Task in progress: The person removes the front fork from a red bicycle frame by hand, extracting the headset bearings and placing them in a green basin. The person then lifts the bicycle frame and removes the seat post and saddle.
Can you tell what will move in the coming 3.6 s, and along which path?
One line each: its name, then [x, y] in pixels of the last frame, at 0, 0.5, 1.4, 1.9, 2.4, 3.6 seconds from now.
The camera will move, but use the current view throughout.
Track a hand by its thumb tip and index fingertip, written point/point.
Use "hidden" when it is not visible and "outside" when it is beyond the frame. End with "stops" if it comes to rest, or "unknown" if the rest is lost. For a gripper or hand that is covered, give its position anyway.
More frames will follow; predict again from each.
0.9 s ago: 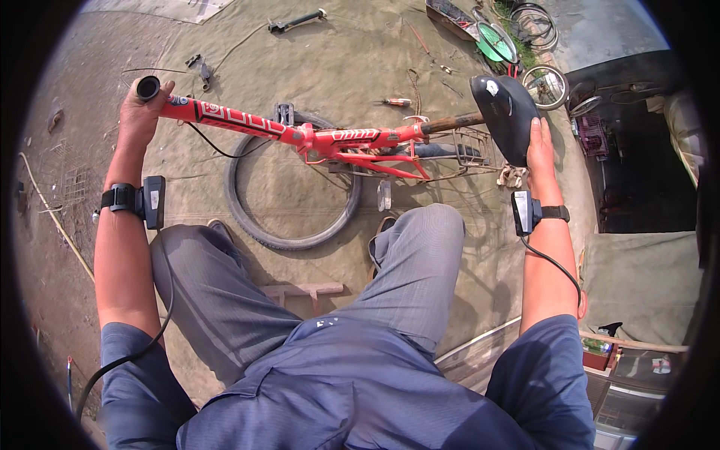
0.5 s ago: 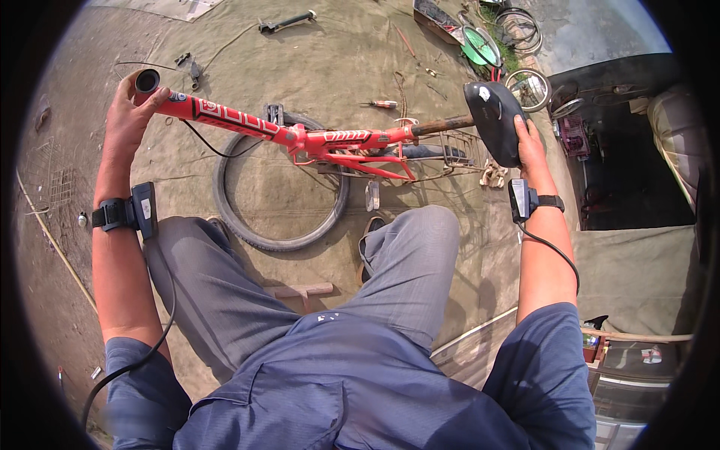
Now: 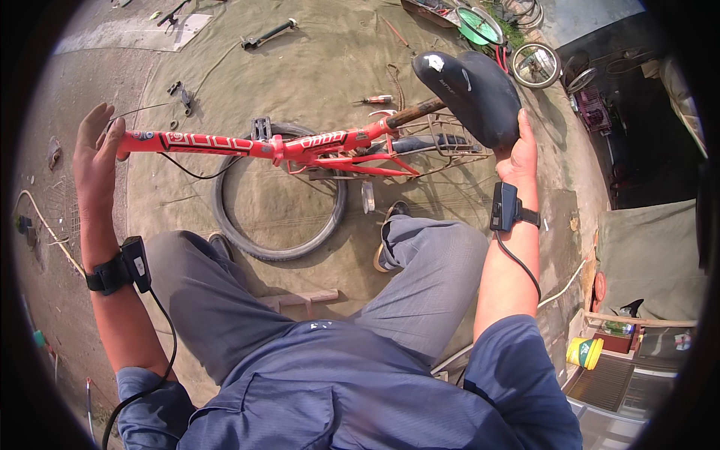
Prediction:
red bicycle frame with black saddle: [306, 147] [338, 144] [380, 147] [383, 151] [343, 138] [337, 128]
left hand: [117, 119]/[107, 104] [327, 65]/[314, 50] [430, 69]/[403, 46] [388, 123]/[366, 100] [362, 117]/[357, 116] [364, 119]/[360, 117]
right hand: [525, 110]/[507, 103] [525, 128]/[499, 114] [487, 128]/[491, 111] [486, 129]/[490, 112] [521, 123]/[501, 106] [520, 123]/[500, 111]

